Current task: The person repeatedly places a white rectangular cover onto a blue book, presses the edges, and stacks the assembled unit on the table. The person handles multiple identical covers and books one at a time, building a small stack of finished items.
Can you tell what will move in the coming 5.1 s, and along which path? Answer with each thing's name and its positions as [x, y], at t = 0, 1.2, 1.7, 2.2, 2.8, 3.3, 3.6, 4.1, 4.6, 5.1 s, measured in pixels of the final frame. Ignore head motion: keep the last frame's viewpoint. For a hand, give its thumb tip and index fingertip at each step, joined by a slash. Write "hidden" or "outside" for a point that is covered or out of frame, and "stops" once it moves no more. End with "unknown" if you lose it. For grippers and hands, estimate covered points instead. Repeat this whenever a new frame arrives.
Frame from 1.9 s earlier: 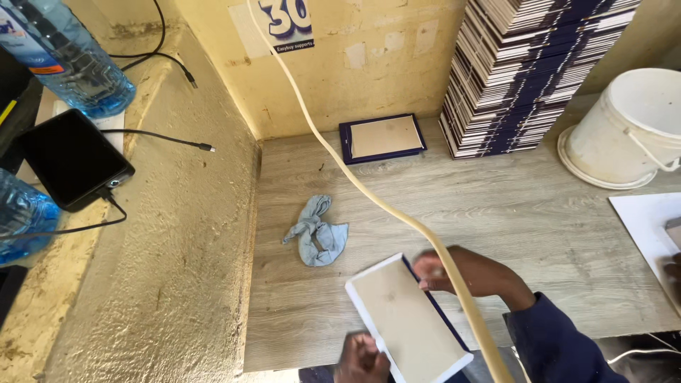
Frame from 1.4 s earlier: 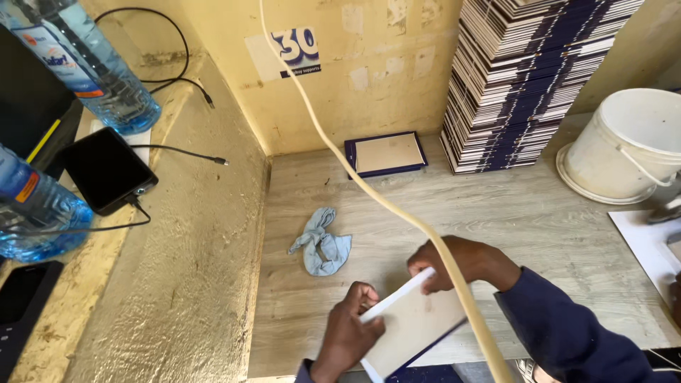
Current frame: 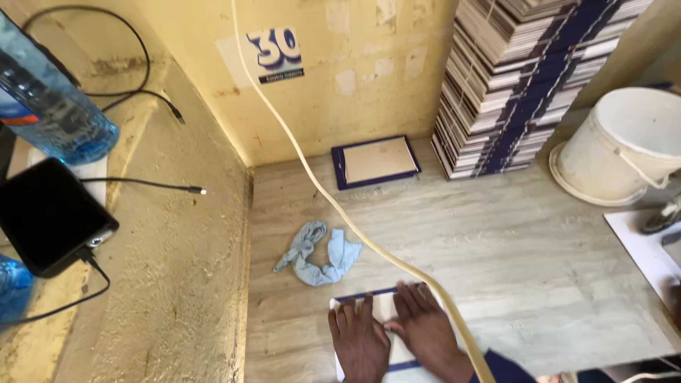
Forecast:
navy-wrapped cover board: [383, 330] [397, 334] [383, 331] [415, 379] [412, 359] [406, 361] [399, 360] stops
light blue cloth: [318, 254] [353, 263] [316, 263] [305, 249] stops
left hand: [377, 329]/[369, 300] [372, 323]/[370, 307] [402, 342]/[391, 359] outside [356, 339]/[358, 331] [350, 330]/[350, 323] [344, 335]/[344, 327] [347, 336]/[354, 338] [345, 336]/[341, 322] [348, 333]/[367, 328]
right hand: [383, 334]/[396, 298] [393, 310]/[392, 314] [328, 299]/[318, 296] [404, 321]/[401, 327] [411, 303]/[410, 301] [412, 306]/[407, 306] [413, 306]/[410, 306] [423, 302]/[423, 304] [418, 303]/[416, 303] [424, 302]/[423, 303]

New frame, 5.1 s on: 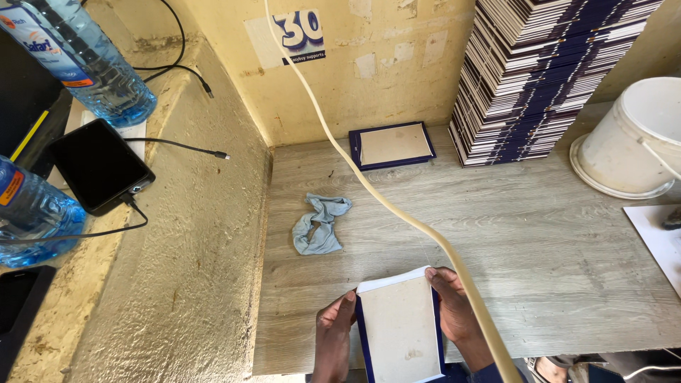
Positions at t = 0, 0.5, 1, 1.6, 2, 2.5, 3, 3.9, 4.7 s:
navy-wrapped cover board: [400, 328] [402, 329] [390, 319] [393, 316] [389, 316] [388, 321] [409, 342] [399, 334] [402, 324]
light blue cloth: [319, 223] [319, 223] [319, 223] [345, 237] [350, 237] [312, 214] stops
left hand: [354, 299]/[373, 296] [365, 284]/[364, 300] [365, 287]/[365, 267] [376, 284]/[370, 269] [370, 288]/[365, 274] unknown
right hand: [430, 280]/[429, 281] [417, 279]/[416, 286] [392, 288]/[396, 278] [391, 266]/[396, 270] [399, 271]/[404, 275] [351, 327]/[331, 299] [422, 295]/[414, 287] [426, 288]/[416, 289] [431, 277]/[425, 275]

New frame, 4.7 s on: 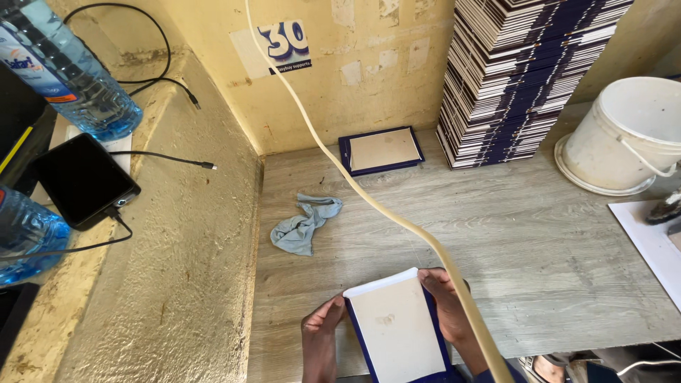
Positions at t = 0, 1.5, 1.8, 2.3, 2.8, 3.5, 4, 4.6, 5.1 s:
navy-wrapped cover board: [396, 330] [386, 329] [386, 328] [385, 328] [387, 331] [387, 341] [423, 338] [394, 149] [390, 149]
light blue cloth: [303, 223] [303, 223] [309, 230] [331, 245] [344, 247] [324, 246] [320, 241] stops
left hand: [343, 306]/[346, 296] [375, 298]/[363, 279] [371, 297]/[363, 282] [369, 296]/[362, 285] [368, 297]/[363, 287] [372, 312]/[365, 300] [392, 334]/[388, 314] [363, 213]/[357, 216] [366, 171]/[353, 167]
right hand: [423, 281]/[417, 280] [386, 299]/[395, 304] [330, 271]/[325, 271] [368, 284]/[361, 280] [388, 281]/[386, 285] [331, 281]/[327, 270] [466, 348]/[457, 353] [405, 170]/[387, 156] [390, 173]/[374, 166]

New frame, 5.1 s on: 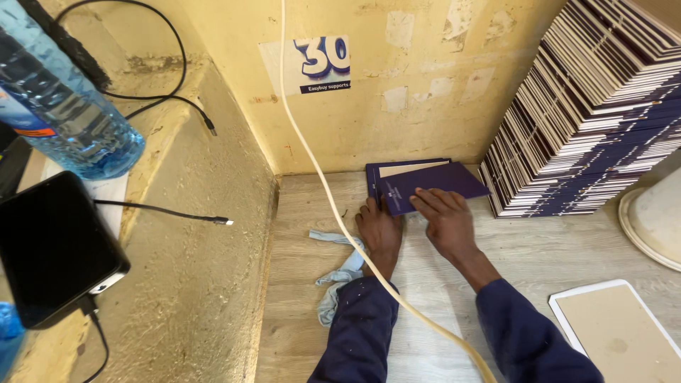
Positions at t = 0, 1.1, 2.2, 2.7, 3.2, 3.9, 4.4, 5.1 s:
navy-wrapped cover board: [430, 185] [416, 180] [411, 180] stops
light blue cloth: [340, 279] [340, 279] [340, 279] [340, 279] [340, 279] [353, 266] [402, 298] [402, 298]
cover board with white paper border: [620, 339] [620, 339] [614, 340] [602, 330] [604, 329] [512, 351] [477, 380] [410, 369]
left hand: [399, 207]/[383, 201] [385, 218]/[374, 203] outside outside outside [357, 272]/[348, 278] [357, 289]/[385, 275] [374, 352]/[356, 348]
right hand: [428, 214]/[410, 204] [439, 209]/[462, 184] outside outside outside outside outside [453, 346]/[457, 345]

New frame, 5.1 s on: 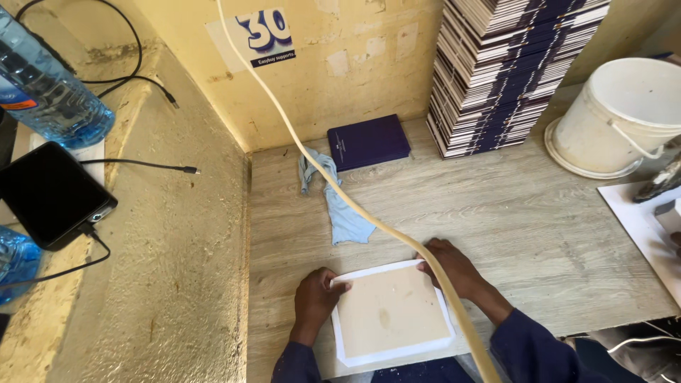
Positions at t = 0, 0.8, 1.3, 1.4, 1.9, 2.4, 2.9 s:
light blue cloth: [338, 204] [338, 204] [338, 204] [338, 204] [352, 223] [363, 221] [384, 195]
left hand: [351, 292]/[336, 293] [372, 303]/[366, 279] [371, 303]/[367, 274] [372, 303]/[366, 274] [371, 303]/[368, 277] [366, 299]/[364, 277] [369, 305]/[360, 300]
right hand: [417, 274]/[420, 273] [377, 299]/[373, 286] [384, 307]/[399, 288] [387, 298]/[402, 294] [394, 274]/[401, 280] [404, 260]/[408, 263] [401, 268]/[401, 265]

